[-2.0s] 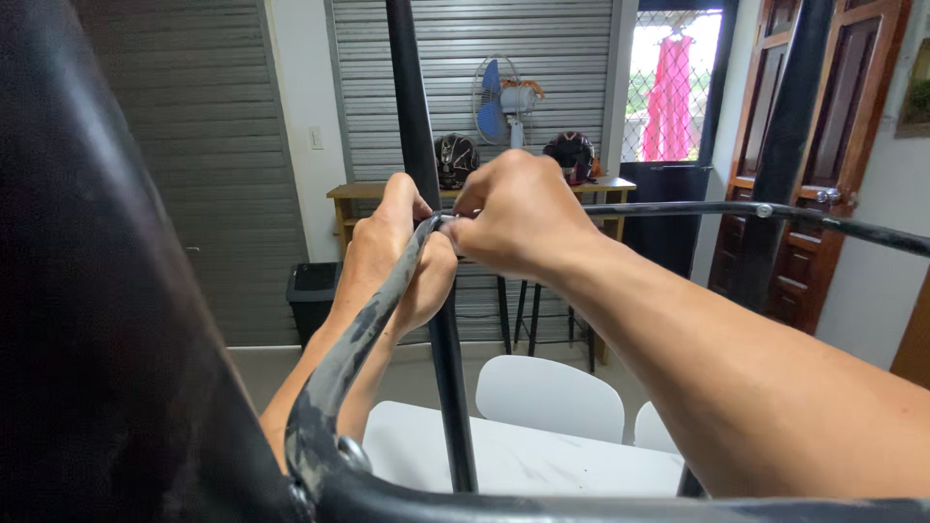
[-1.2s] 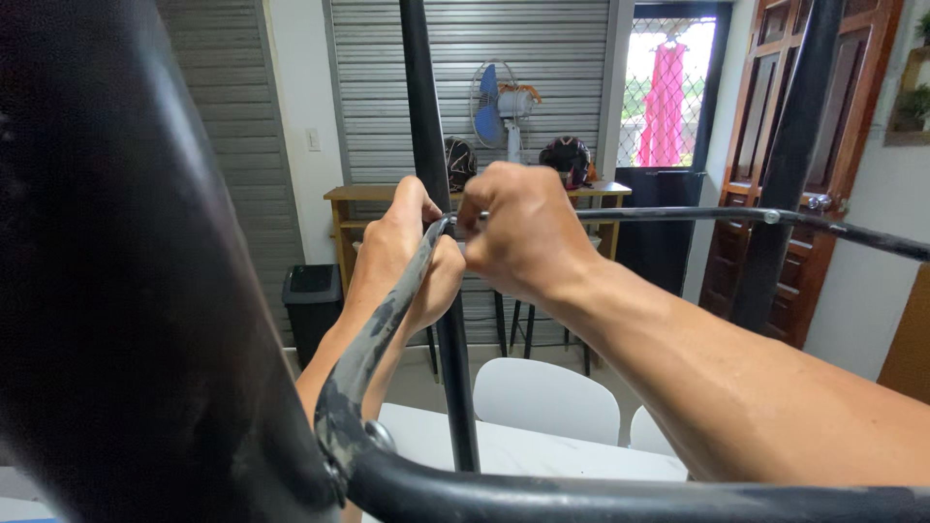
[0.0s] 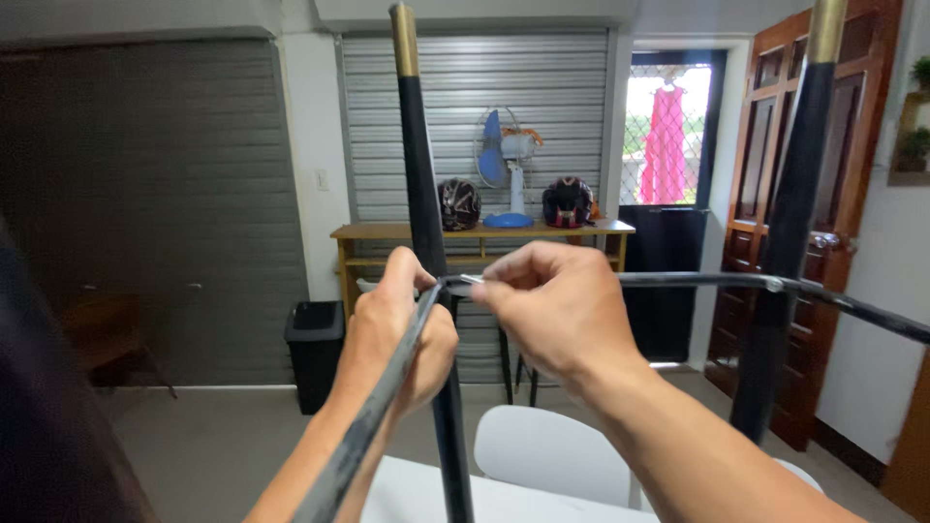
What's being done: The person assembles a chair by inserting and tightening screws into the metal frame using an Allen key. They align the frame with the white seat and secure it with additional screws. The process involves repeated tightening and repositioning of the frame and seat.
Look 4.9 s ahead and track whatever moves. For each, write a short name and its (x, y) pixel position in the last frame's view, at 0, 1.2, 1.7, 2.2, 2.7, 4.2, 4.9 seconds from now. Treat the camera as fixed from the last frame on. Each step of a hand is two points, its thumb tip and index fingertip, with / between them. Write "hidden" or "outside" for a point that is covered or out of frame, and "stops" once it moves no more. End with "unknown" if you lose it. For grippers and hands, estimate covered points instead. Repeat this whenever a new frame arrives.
black metal chair frame: (446, 392) outside outside outside outside (434, 387) (441, 399)
long silver screw: (471, 279) hidden hidden hidden outside hidden hidden
left hand: (422, 305)/(422, 283) outside outside outside outside (422, 277)/(387, 243) (436, 276)/(428, 257)
right hand: (478, 286)/(486, 286) outside outside outside outside (459, 267)/(449, 261) (446, 266)/(449, 271)

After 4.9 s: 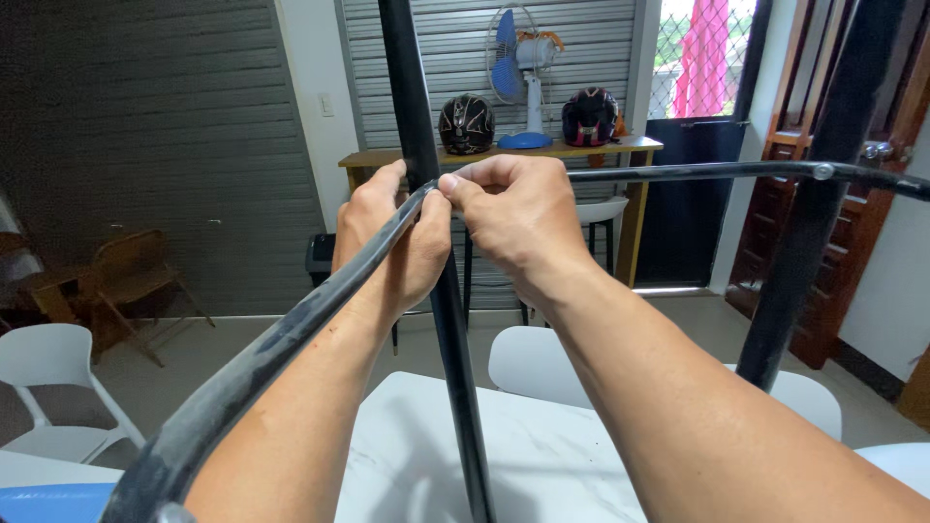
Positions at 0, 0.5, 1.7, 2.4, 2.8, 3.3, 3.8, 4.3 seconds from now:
black metal chair frame: (450, 320) (454, 317) (470, 346) stops
small silver Allen key: hidden hidden hidden (489, 236) (479, 223) (478, 185) (478, 180) hidden
short silver screw: (436, 185) (444, 183) (460, 186) (460, 186) (460, 186) (461, 183) (466, 180) hidden
left hand: (437, 191)/(429, 171) (438, 193)/(437, 181) (475, 271)/(483, 283) (474, 224)/(495, 254) (461, 202)/(476, 231) (472, 188)/(476, 199) (463, 182)/(476, 191) (461, 174)/(467, 195)
right hand: (450, 181)/(455, 187) (447, 167)/(448, 210) (527, 190)/(487, 208) (503, 232)/(492, 222) (493, 216)/(494, 221) (496, 182)/(500, 184) (494, 176)/(499, 175) (483, 173)/(501, 186)

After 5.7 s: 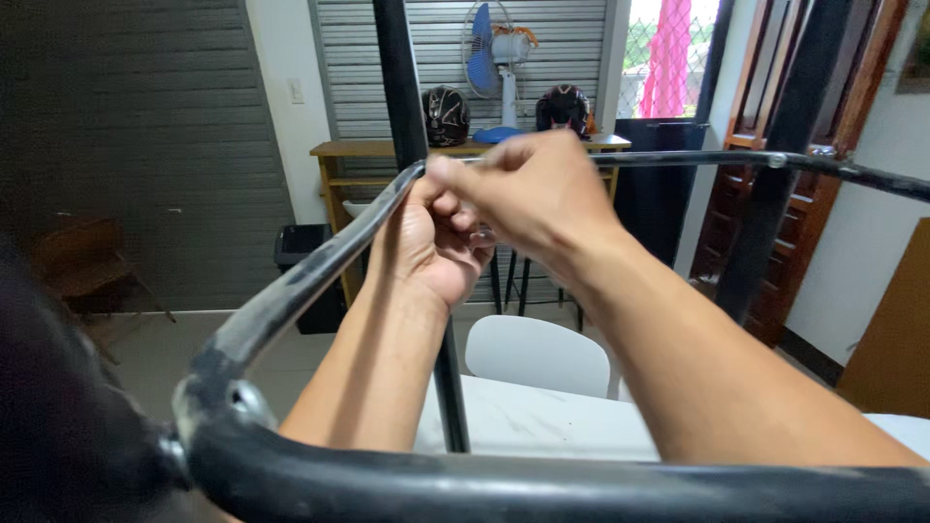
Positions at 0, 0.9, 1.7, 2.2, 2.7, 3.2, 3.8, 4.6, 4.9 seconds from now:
left hand: (448, 159)/(437, 192) (433, 161)/(433, 193) (432, 164)/(432, 192) (430, 156)/(436, 183) (434, 151)/(441, 175) (427, 168)/(433, 199) stops
right hand: (446, 166)/(459, 190) (449, 168)/(458, 204) (443, 157)/(461, 181) (462, 174)/(473, 166) (442, 176)/(450, 173) (432, 140)/(429, 170) (439, 150)/(438, 183) (440, 155)/(455, 172) (453, 152)/(472, 166)

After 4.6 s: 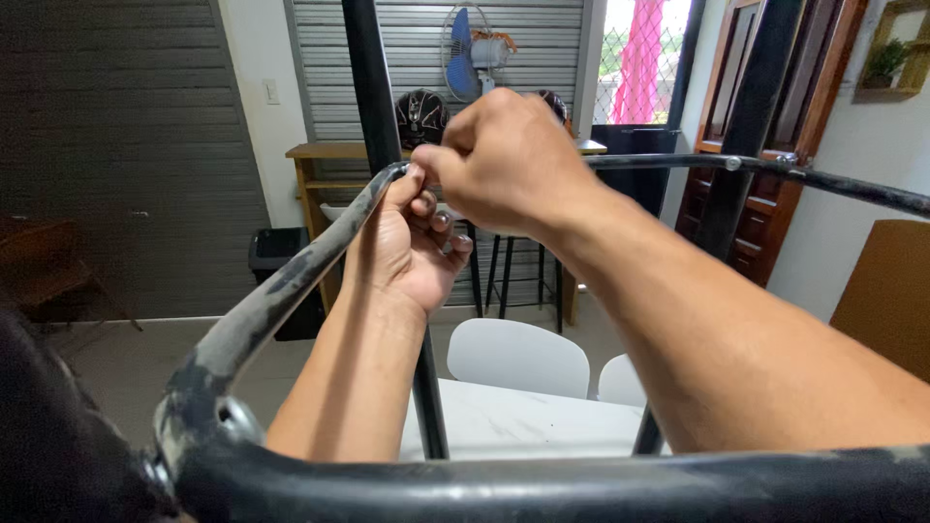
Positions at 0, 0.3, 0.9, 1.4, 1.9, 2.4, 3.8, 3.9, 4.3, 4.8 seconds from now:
left hand: (413, 167)/(415, 195) (413, 162)/(414, 200) (408, 161)/(418, 176) (406, 157)/(410, 195) (410, 152)/(414, 185) (401, 167)/(414, 182) (403, 161)/(408, 179) (403, 162)/(408, 185) (401, 161)/(405, 191) (404, 150)/(410, 177)
right hand: (423, 156)/(438, 173) (436, 152)/(455, 167) (424, 162)/(426, 163) (427, 164)/(447, 174) (437, 178)/(443, 167) (410, 173)/(415, 179) (421, 198)/(434, 173) (424, 203)/(428, 169) (407, 149)/(419, 173) (427, 169)/(429, 165)

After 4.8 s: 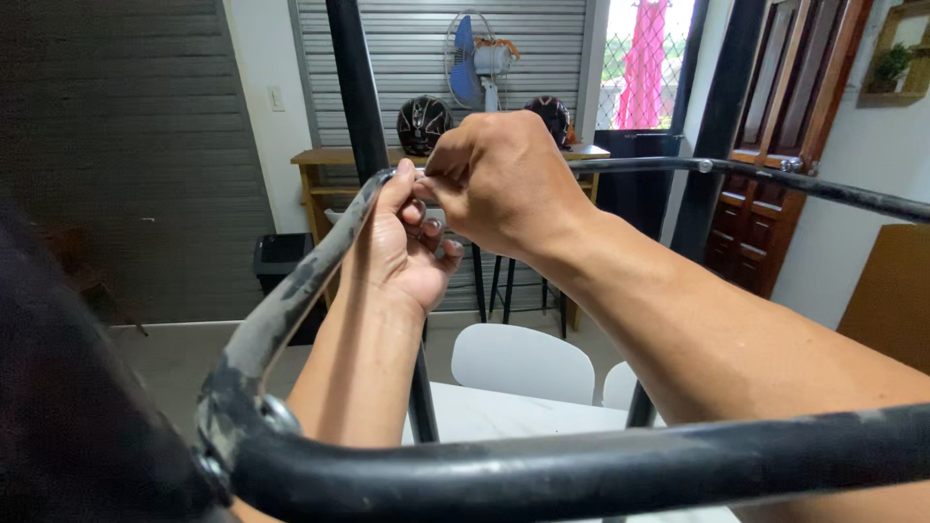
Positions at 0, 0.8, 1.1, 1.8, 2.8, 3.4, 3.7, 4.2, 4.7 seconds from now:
black metal chair frame: (420, 337) (419, 335) (420, 338) (419, 339) (418, 338) (405, 334) (396, 325) (400, 319) (402, 310)
small silver Allen key: (421, 173) (416, 182) hidden hidden (420, 175) (408, 178) stops
left hand: (405, 159)/(411, 186) (399, 169)/(402, 200) (397, 163)/(402, 203) (396, 158)/(404, 197) (402, 160)/(410, 188) (398, 174)/(395, 195) (380, 185)/(372, 195) (392, 205)/(388, 215) (389, 195)/(388, 221)
right hand: (427, 179)/(430, 175) (416, 184)/(420, 179) (412, 169)/(419, 183) (416, 168)/(417, 160) (426, 163)/(423, 183) (414, 184)/(408, 174) (409, 179)/(412, 165) (415, 172)/(423, 191) (410, 162)/(397, 187)

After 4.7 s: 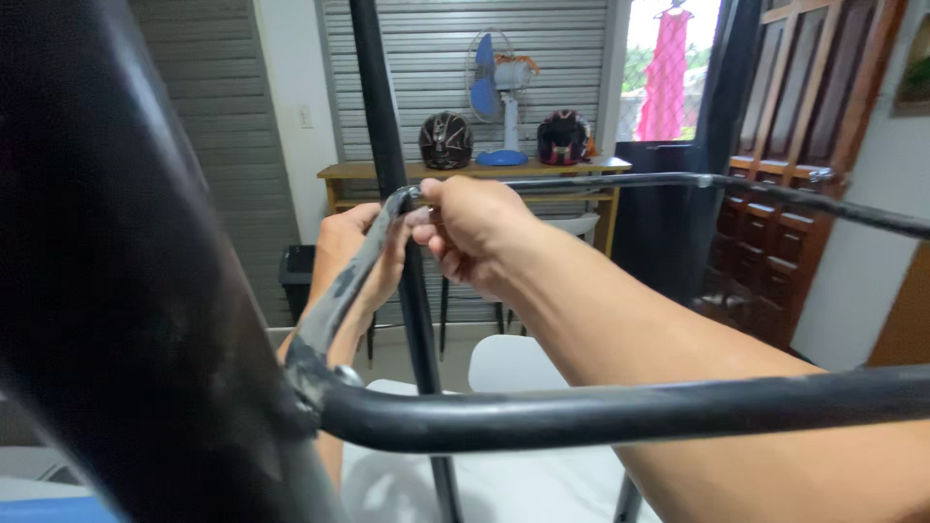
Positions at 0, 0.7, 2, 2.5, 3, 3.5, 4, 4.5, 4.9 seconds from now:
black metal chair frame: (418, 320) (416, 319) (415, 334) (649, 347) (649, 347) (649, 347) (649, 347) (615, 464) (531, 352)
small silver Allen key: (420, 192) (418, 190) hidden outside hidden hidden hidden hidden hidden
left hand: (407, 211)/(405, 235) (408, 212)/(404, 224) (412, 218)/(397, 237) outside outside outside outside outside/(925, 498) (712, 266)/(686, 290)
right hand: (427, 181)/(415, 203) (416, 213)/(412, 200) (512, 225)/(490, 248) outside outside outside outside outside outside

